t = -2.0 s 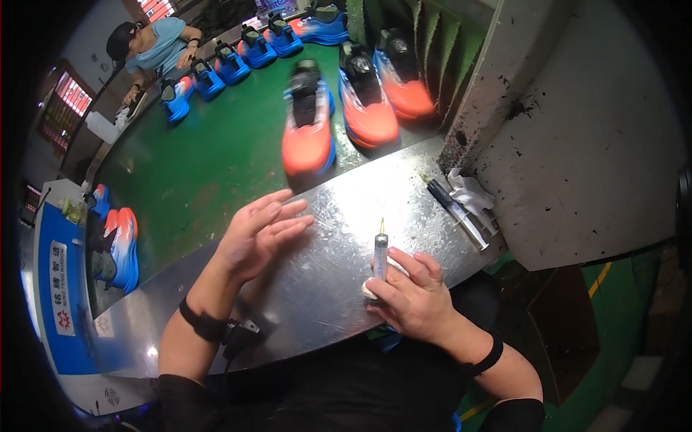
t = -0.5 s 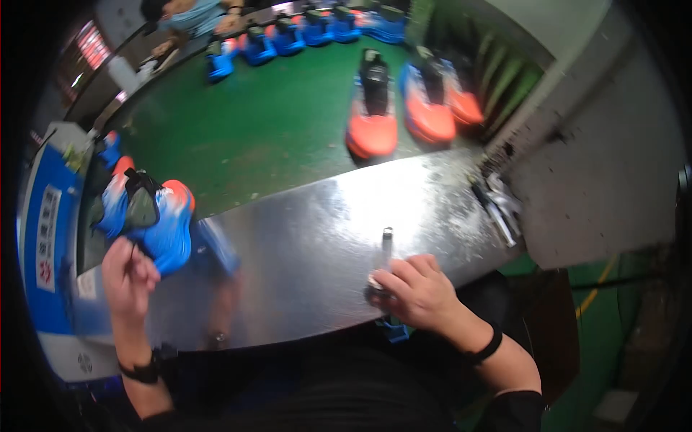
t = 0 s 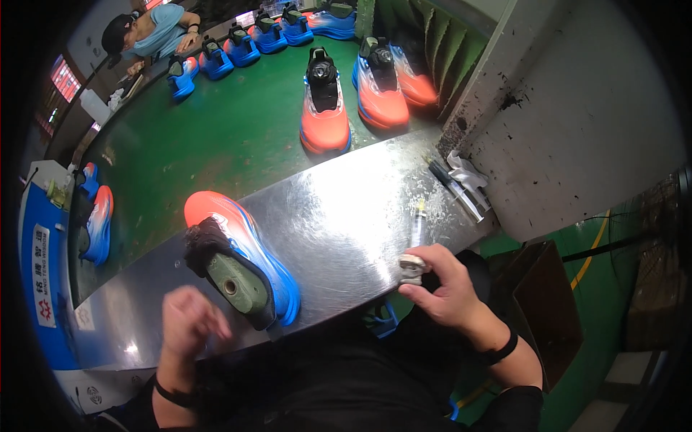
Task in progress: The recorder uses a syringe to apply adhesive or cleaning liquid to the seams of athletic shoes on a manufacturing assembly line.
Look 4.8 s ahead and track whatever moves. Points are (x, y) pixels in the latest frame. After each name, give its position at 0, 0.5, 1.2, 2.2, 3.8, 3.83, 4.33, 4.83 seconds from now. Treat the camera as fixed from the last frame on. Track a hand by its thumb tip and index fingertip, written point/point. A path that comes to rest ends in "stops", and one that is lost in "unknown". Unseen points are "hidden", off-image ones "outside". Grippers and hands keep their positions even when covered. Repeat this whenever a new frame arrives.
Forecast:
clear syringe with yellow tip: (417, 235) (437, 253) (328, 269) (179, 310) (237, 296) (237, 295) (254, 303) (290, 334)
orange and blue athletic shoe: (242, 259) (252, 255) (222, 279) (217, 300) (200, 293) (199, 293) (198, 285) (210, 285)
left hand: (203, 300)/(211, 313) (201, 201)/(208, 200) (173, 258)/(188, 209) (197, 333)/(164, 254) (171, 293)/(142, 234) (170, 292)/(141, 235) (156, 271)/(136, 212) (155, 250)/(157, 208)
right hand: (402, 290)/(408, 256) (433, 284)/(433, 249) (373, 361)/(361, 290) (194, 403)/(201, 340) (292, 359)/(260, 319) (292, 358)/(261, 318) (307, 356)/(278, 323) (338, 384)/(312, 356)

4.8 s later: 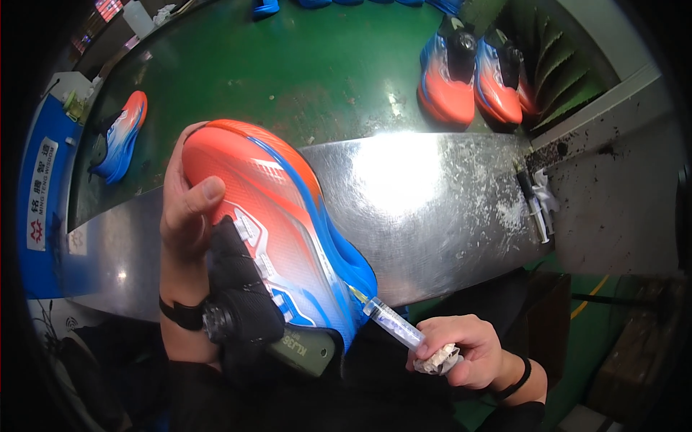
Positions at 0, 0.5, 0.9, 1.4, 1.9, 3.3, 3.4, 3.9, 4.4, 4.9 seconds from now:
clear syringe with yellow tip: (396, 326) (404, 326) (384, 305) (368, 303) (364, 317) (468, 354) (467, 355) (447, 349) (440, 343) (493, 252)
orange and blue athletic shoe: (276, 243) (257, 252) (242, 260) (261, 279) (304, 271) (328, 255) (329, 255) (330, 231) (327, 225) (300, 264)
left hand: (216, 186)/(221, 126) (197, 181)/(211, 152) (171, 240)/(177, 224) (213, 346)/(219, 294) (276, 369)/(294, 315) (400, 302)/(427, 283) (403, 299)/(428, 279) (399, 287)/(425, 271) (395, 278)/(428, 271) (310, 361)/(332, 314)
right hand: (455, 386)/(416, 353) (437, 384)/(419, 354) (403, 376)/(390, 340) (379, 372)/(373, 335) (385, 384)/(374, 349) (450, 427)/(460, 396) (445, 423)/(456, 394) (430, 389)/(439, 378) (424, 379)/(433, 369) (463, 300)/(482, 272)

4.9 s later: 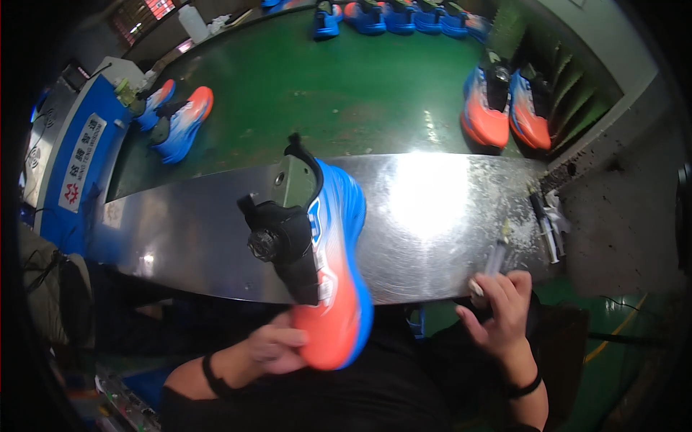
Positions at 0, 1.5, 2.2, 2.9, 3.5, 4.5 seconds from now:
clear syringe with yellow tip: (494, 262) (475, 229) (466, 226) (501, 248) (517, 268) (436, 267)
orange and blue athletic shoe: (319, 257) (453, 86) stops
orange and blue athletic shoe: (182, 126) (182, 126) (213, 136) (344, 211) (316, 205) (336, 239)
left hand: (308, 335)/(339, 301) (144, 151)/(155, 159) (181, 127)/(183, 142) (281, 238)/(277, 253) (295, 135)/(303, 142) (297, 220)/(312, 151)
right hand: (463, 307)/(481, 279) (436, 284)/(459, 244) (441, 280)/(456, 244) (475, 290)/(490, 264) (497, 295)/(513, 268) (512, 414)/(471, 300)

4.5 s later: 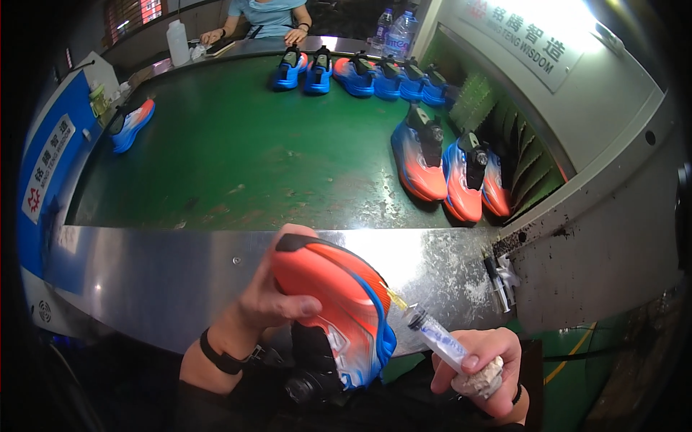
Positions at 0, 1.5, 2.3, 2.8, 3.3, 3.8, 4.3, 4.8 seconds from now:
clear syringe with yellow tip: (441, 342) (416, 331) (403, 358) (407, 370) (403, 363) (378, 354) (383, 346) (388, 381)
orange and blue athletic shoe: (333, 313) (333, 315) (322, 297) (304, 303) (289, 309) (285, 310) (322, 328) (321, 323)
left hand: (316, 307)/(316, 237) (318, 311)/(313, 239) (298, 254)/(318, 232) (260, 227)/(274, 219) (237, 254)/(251, 246) (222, 328)/(223, 302) (279, 388)/(285, 354) (308, 400)/(326, 357)
right hand: (504, 415)/(465, 359) (490, 384)/(432, 355) (447, 401)/(416, 378) (441, 410)/(419, 391) (421, 409)/(412, 386) (385, 401)/(382, 377) (399, 395)/(387, 368) outside/(396, 405)

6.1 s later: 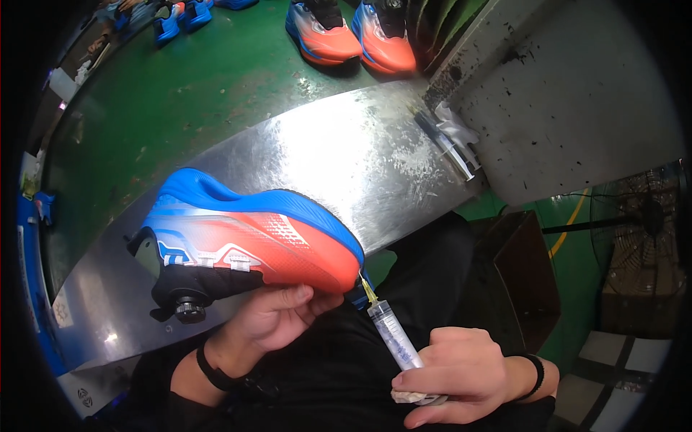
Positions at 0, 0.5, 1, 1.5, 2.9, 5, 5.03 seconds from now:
clear syringe with yellow tip: (396, 339) (380, 334) (368, 332) (365, 329) (413, 202) (343, 179) (344, 179)
orange and blue athletic shoe: (249, 240) (251, 224) (250, 218) (248, 217) (282, 37) stops
orange and blue athletic shoe: hidden hidden hidden hidden (56, 199) (68, 216) (70, 216)
left hand: (307, 287)/(325, 261) (302, 269)/(326, 245) (291, 263)/(331, 247) (292, 260)/(332, 249) (226, 119)/(250, 122) (59, 235)/(64, 240) (59, 230)/(65, 235)
right hand: (403, 423)/(398, 390) (371, 392)/(372, 373) (365, 370)/(361, 358) (358, 364)/(359, 357) (401, 252)/(404, 222) (331, 250)/(337, 204) (332, 249)/(337, 205)

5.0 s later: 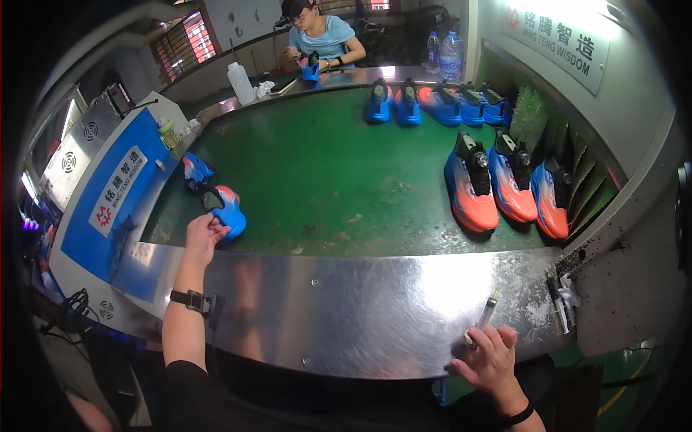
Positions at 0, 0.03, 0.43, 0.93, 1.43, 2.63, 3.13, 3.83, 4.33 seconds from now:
clear syringe with yellow tip: (484, 316) (485, 316) (484, 315) (523, 332) (519, 349) (425, 356) (407, 348) (431, 344) (440, 355)
orange and blue athletic shoe: (223, 211) (227, 213) (310, 262) (377, 294) (373, 291) (381, 332) (377, 336) (367, 326) (365, 314)
left hand: (203, 216)/(207, 223) (208, 214)/(212, 222) (291, 286)/(299, 302) (339, 294)/(341, 303) (344, 241)/(342, 237) (367, 346)/(368, 275) (365, 356)/(367, 283) (349, 324)/(355, 258) (341, 295)/(355, 246)
right hand: (454, 361)/(474, 332) (454, 361)/(474, 332) (461, 356)/(473, 332) (501, 361)/(514, 341) (507, 375)/(515, 352) (514, 427)/(455, 386) (485, 415)/(436, 382) (495, 408)/(445, 372) (482, 412)/(449, 382)

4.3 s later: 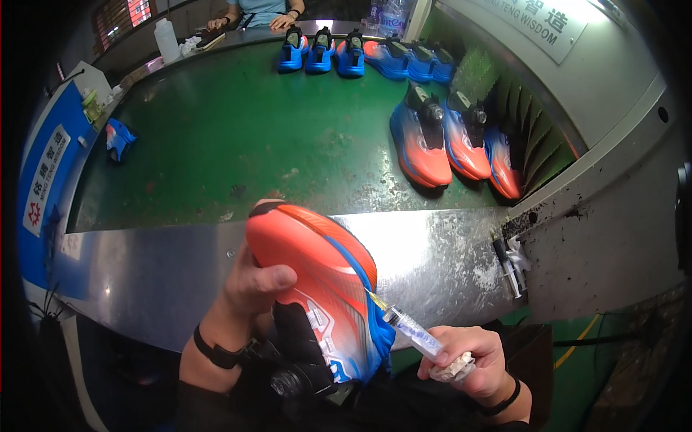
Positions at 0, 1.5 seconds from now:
clear syringe with yellow tip: (416, 335) (399, 347)
orange and blue athletic shoe: (319, 294) (287, 295)
left hand: (291, 278)/(298, 211) (219, 264)/(232, 251)
right hand: (476, 391)/(431, 362) (408, 398)/(405, 373)

